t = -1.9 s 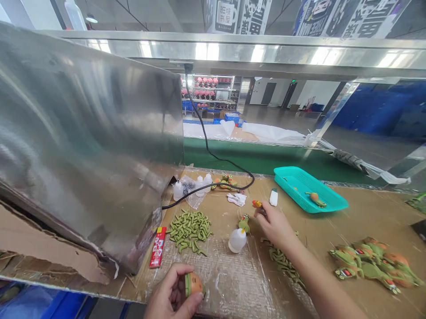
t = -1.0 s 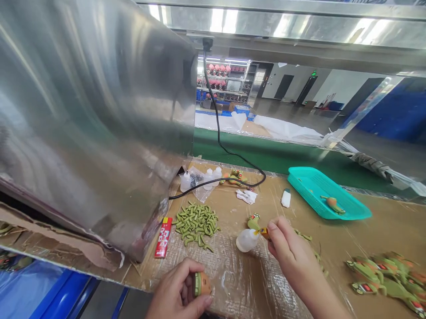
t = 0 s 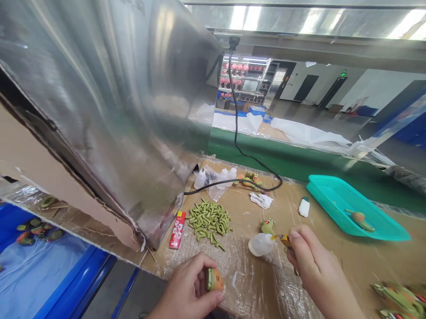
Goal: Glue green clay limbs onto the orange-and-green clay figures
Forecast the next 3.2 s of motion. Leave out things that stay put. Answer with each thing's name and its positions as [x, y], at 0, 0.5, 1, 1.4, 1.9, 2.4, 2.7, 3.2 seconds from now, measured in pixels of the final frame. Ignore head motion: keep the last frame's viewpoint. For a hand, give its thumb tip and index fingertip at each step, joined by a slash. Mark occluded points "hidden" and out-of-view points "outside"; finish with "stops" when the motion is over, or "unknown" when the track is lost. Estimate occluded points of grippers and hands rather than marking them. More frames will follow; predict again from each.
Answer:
orange-and-green clay figure: [214, 280] [213, 281] [214, 281] [213, 280] [213, 281] [213, 281] [213, 280] [204, 306]
lighter with red-and-yellow top: [286, 239] [283, 239] [285, 239] [285, 238] [285, 239] [285, 239] [286, 233] [256, 227]
left hand: [218, 297]/[216, 275] [217, 298]/[217, 274] [219, 298]/[217, 275] [218, 299]/[216, 276] [219, 298]/[217, 276] [218, 298]/[217, 275] [218, 297]/[218, 274] [203, 293]/[208, 276]
right hand: [290, 231]/[293, 248] [288, 231]/[290, 247] [289, 231]/[292, 245] [289, 231]/[292, 244] [290, 232]/[293, 245] [290, 232]/[292, 245] [289, 228]/[287, 239] [278, 242]/[279, 230]

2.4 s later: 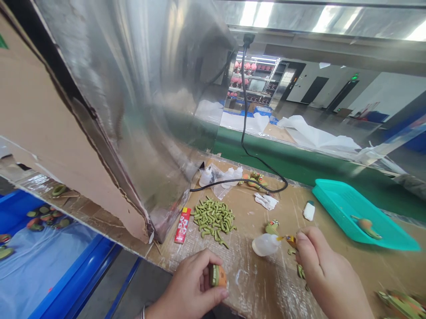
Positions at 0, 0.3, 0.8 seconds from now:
orange-and-green clay figure: [218, 276] [218, 276] [210, 299]
lighter with red-and-yellow top: [292, 240] [293, 234] [262, 227]
left hand: [222, 293]/[222, 271] [223, 293]/[223, 270] [210, 287]/[214, 271]
right hand: [297, 234]/[298, 247] [296, 230]/[293, 241] [284, 244]/[285, 231]

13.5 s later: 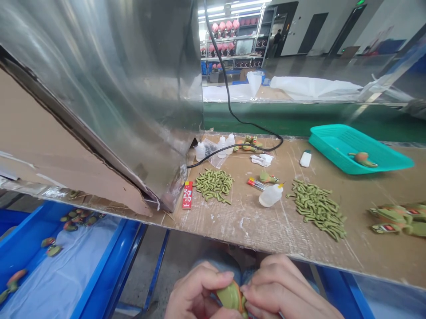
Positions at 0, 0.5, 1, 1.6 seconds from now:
white glue bottle with yellow nozzle: [271, 196] [271, 196] [271, 196] [265, 210]

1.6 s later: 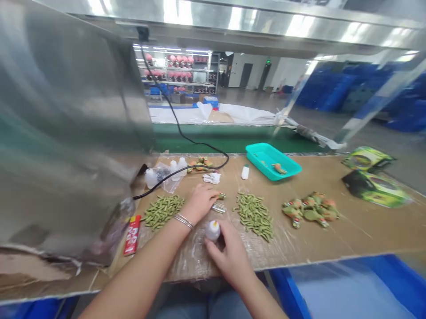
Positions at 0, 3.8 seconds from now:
orange-and-green clay figure: [219, 197] [172, 316]
white glue bottle with yellow nozzle: [213, 232] [234, 265]
left hand: [221, 195]/[222, 190] [164, 313]/[168, 285]
right hand: [212, 239]/[210, 227] [224, 261]/[235, 245]

